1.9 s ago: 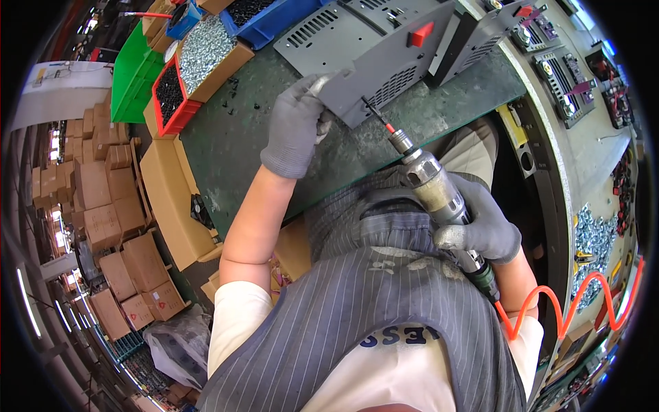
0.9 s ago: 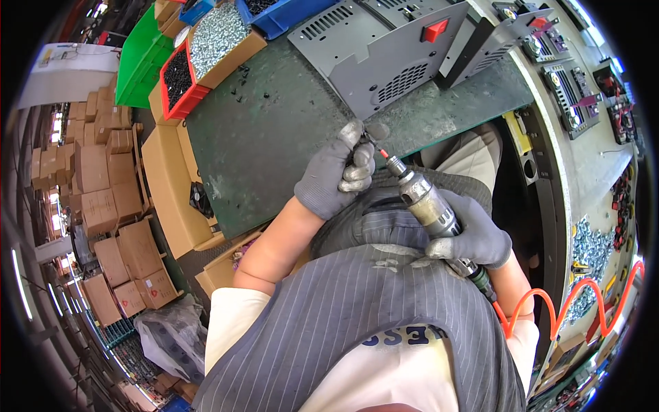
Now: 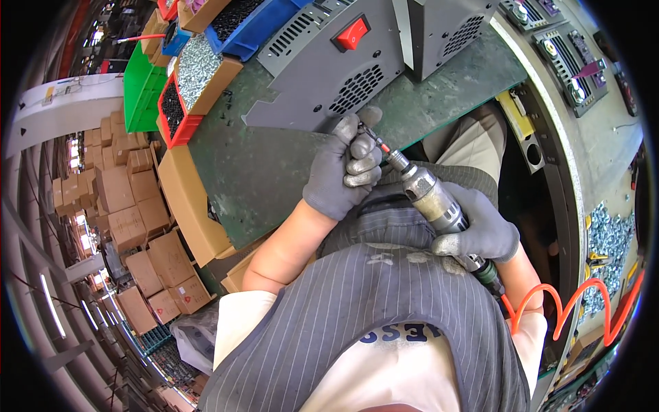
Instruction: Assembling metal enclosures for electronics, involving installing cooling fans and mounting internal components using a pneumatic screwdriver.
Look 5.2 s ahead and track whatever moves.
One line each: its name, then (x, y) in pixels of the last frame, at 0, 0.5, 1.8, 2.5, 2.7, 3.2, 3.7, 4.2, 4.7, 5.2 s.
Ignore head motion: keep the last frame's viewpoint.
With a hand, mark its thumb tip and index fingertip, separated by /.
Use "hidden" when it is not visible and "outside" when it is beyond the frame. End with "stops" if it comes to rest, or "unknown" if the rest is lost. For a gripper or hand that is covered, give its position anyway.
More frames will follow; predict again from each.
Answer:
pneumatic screwdriver: (438, 207) (437, 204) (413, 131) (449, 148) (543, 158) (533, 183) (563, 166) stops
gray L-shaped metal chassis with fan: (329, 67) (329, 67) (334, 80) (334, 70) (334, 70) (334, 70) (334, 70) (317, 84) (237, 194) (251, 149)
gray L-shaped metal chassis with fan: (448, 31) (448, 31) (448, 31) (448, 31) (448, 31) (448, 31) (448, 31) (470, 40) outside (348, 38)
left hand: (348, 116)/(376, 115) (365, 126)/(384, 121) (341, 47)/(346, 41) (292, 21)/outside (283, 47)/(249, 15) (255, 129)/(246, 122) (250, 82)/(244, 83) (286, 132)/(289, 121) (181, 199)/(187, 170) (249, 158)/(228, 142)
right hand: (437, 250)/(428, 203) (431, 249)/(429, 195) (454, 200)/(444, 154) (475, 227)/(475, 183) (522, 233)/(527, 207) (562, 183)/(552, 186) (517, 201)/(511, 203) (521, 21)/(498, 11) unknown

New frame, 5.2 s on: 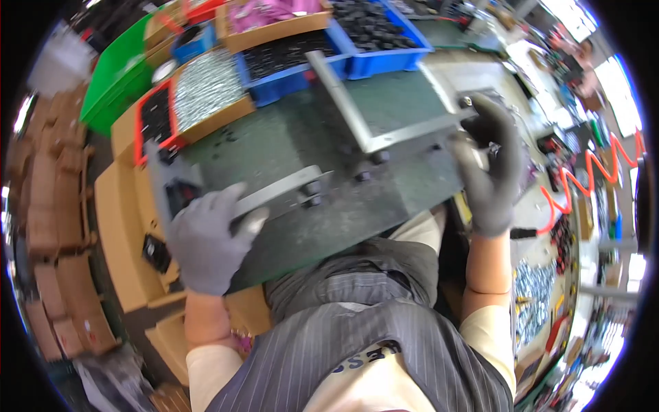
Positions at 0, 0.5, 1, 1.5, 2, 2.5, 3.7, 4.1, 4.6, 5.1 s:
gray L-shaped metal chassis with fan: (391, 134) (392, 141) (392, 141) (392, 141) (392, 141) (392, 141) (392, 141) (392, 141) (392, 141) (408, 137)
louvered front panel with knobs: (510, 165) (508, 165) (575, 242) (383, 79) (306, 115) (308, 114) (289, 116) (296, 111) stops
louvered front panel with knobs: (486, 113) (486, 113) (486, 113) (486, 113) (486, 113) (486, 113) (486, 113) (486, 113) (476, 108) (470, 104)
left hand: (264, 211)/(242, 187) (259, 212)/(229, 190) (262, 207)/(232, 188) (270, 208)/(239, 200) (271, 210)/(239, 201) (276, 205)/(244, 157) (248, 216)/(231, 196) (248, 215)/(217, 175) (347, 152)/(360, 96) (408, 151)/(398, 122)
right hand: (459, 143)/(476, 101) (521, 191)/(515, 192) (569, 266)/(567, 262) (466, 98)/(467, 62) (330, 122)/(326, 97) (331, 125)/(325, 101) (311, 127)/(299, 102) (373, 92)/(371, 71) (487, 125)/(486, 132) (484, 101)/(486, 80)

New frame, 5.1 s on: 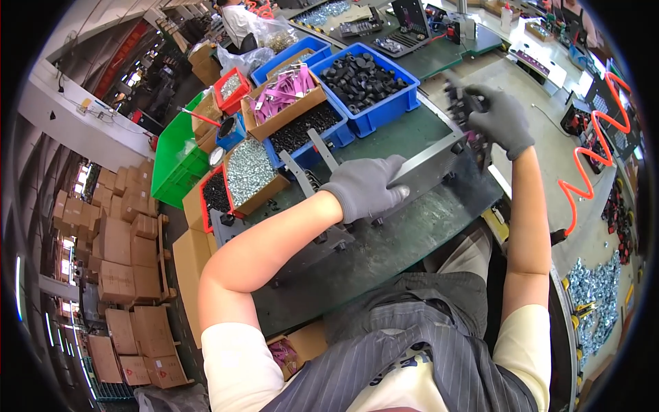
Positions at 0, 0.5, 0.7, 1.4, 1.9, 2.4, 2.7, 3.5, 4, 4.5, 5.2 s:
pneumatic screwdriver: (556, 237) (556, 237) (556, 237) (556, 237) (556, 237) (556, 237) (513, 252) (500, 270) (502, 283) (486, 259) (499, 262)
gray L-shaped metal chassis with fan: (412, 177) (409, 176) (412, 179) (401, 184) stops
louvered front panel with knobs: (468, 122) (455, 110) (441, 113) stops
left hand: (407, 191)/(399, 167) (401, 187)/(386, 175) (402, 191)/(387, 178) (308, 136)/(312, 109) (212, 204)/(211, 201) (226, 197)/(227, 193) (210, 189)/(215, 185) (195, 184)/(200, 176) (307, 260)/(331, 270) (409, 216)/(425, 215) (438, 199)/(450, 207)
right hand: (476, 114)/(474, 90) (471, 125)/(472, 79) (464, 126)/(458, 87) (491, 156)/(479, 146) (493, 270)/(487, 261) (560, 255)/(555, 254) (554, 226)/(549, 226) (529, 254)/(517, 245) (554, 290)/(539, 252) (491, 287)/(476, 266) (490, 305)/(472, 265)

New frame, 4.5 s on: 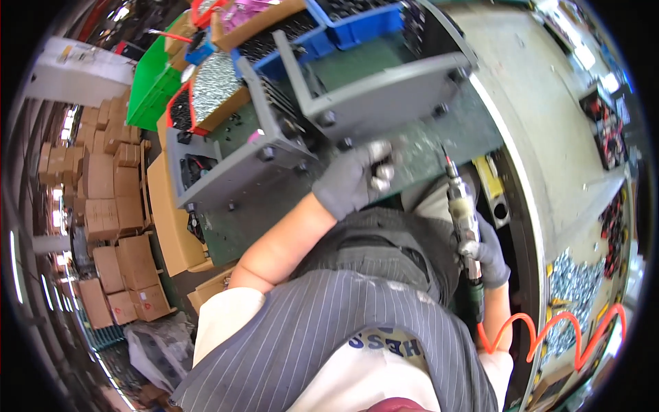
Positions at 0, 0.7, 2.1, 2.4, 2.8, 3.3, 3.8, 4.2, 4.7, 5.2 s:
pneumatic screwdriver: (464, 221) (458, 229) (504, 162) (500, 183) (457, 231) (460, 228) (446, 229) (455, 232) (488, 186) (488, 173)
gray L-shaped metal chassis with fan: (376, 98) (376, 98) (391, 103) (326, 99) (374, 99) (374, 99) (374, 99) (374, 99) (377, 109) (378, 109)
louvered front panel with knobs: (438, 26) (438, 26) (431, 29) (440, 28) (441, 40) (441, 40) (441, 40) (441, 40) (446, 45) (464, 58)
left hand: (382, 144)/(402, 146) (419, 130)/(433, 143) (447, 58)/(415, 62) (440, 77)/(430, 75) (391, 161)/(413, 157) (387, 145)/(405, 140) (395, 132)/(410, 148) (414, 138)/(422, 150) (432, 97)/(414, 64) (431, 91)/(415, 82)
right hand: (467, 250)/(456, 220) (461, 275)/(450, 218) (503, 193)/(491, 159) (494, 215)/(486, 169) (450, 257)/(449, 225) (456, 255)/(451, 224) (444, 271)/(434, 221) (461, 275)/(444, 222) (487, 210)/(476, 171) (480, 198)/(480, 167)

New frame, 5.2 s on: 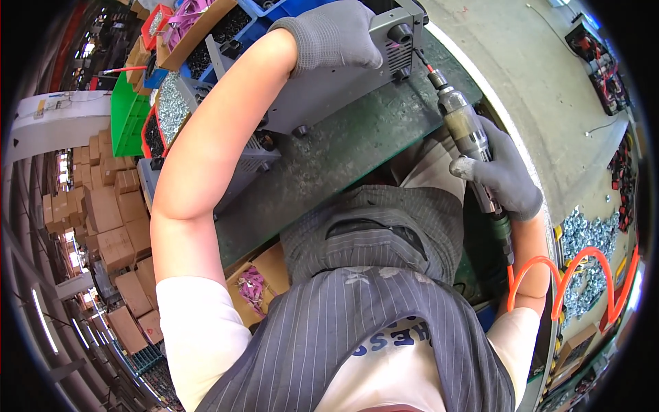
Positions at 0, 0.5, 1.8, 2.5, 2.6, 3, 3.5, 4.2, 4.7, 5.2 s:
pneumatic screwdriver: (467, 134) (469, 181) (449, 181) (451, 134) (451, 132) (452, 130) (442, 188) (438, 197) (370, 229) (351, 233)
gray L-shaped metal chassis with fan: (329, 88) (314, 75) (314, 75) (323, 88) (321, 88) (320, 85) (339, 73) (349, 63) stops
louvered front panel with knobs: (409, 8) outside outside outside outside outside outside outside stops
left hand: (380, 55)/(363, 48) (362, 108)/(388, 104) (393, 163)/(395, 149) (346, 80)/(332, 71) (343, 80)/(332, 68) (341, 83)/(330, 71) (353, 59)/(325, 41) (329, 151)/(349, 147) (298, 161)/(304, 142) (278, 167)/(292, 160)
right hand: (460, 165)/(459, 128) (461, 223)/(458, 163) (441, 221)/(458, 142) (445, 159)/(456, 98) (446, 156)/(459, 95) (444, 156)/(456, 98) (432, 219)/(440, 170) (424, 219)/(430, 179) (365, 273)/(364, 211) (344, 278)/(349, 213)

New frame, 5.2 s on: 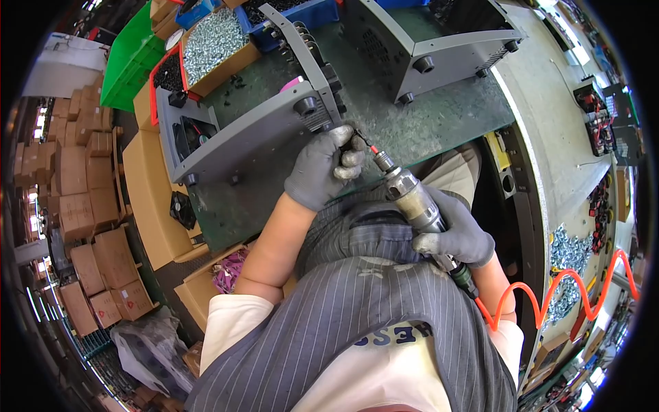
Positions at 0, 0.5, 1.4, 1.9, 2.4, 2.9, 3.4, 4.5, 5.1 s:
pneumatic screwdriver: (419, 209) (424, 216) (397, 192) (413, 189) (412, 186) (412, 189) (409, 202) (418, 224) (417, 218)
gray L-shaped metal chassis with fan: (245, 142) (245, 142) (245, 142) (285, 149) (291, 139) (286, 140) (298, 132) (270, 140) (270, 140)
louvered front panel with knobs: (307, 62) (307, 62) (307, 62) (319, 50) (317, 48) (353, 65) (351, 64) (336, 61) (336, 61)
left hand: (342, 132)/(358, 129) (342, 128)/(365, 131) (287, 149)/(291, 140) (307, 139)/(301, 114) (301, 141)/(299, 115) (311, 126)/(299, 99) (309, 124)/(297, 98) (345, 144)/(363, 145) (355, 140)/(371, 142)
right hand: (420, 251)/(406, 193) (425, 259)/(408, 202) (390, 219)/(381, 178) (410, 215)/(399, 176) (409, 209)/(396, 172) (404, 221)/(406, 169) (405, 235)/(406, 180) (423, 267)/(407, 205) (418, 257)/(408, 203)

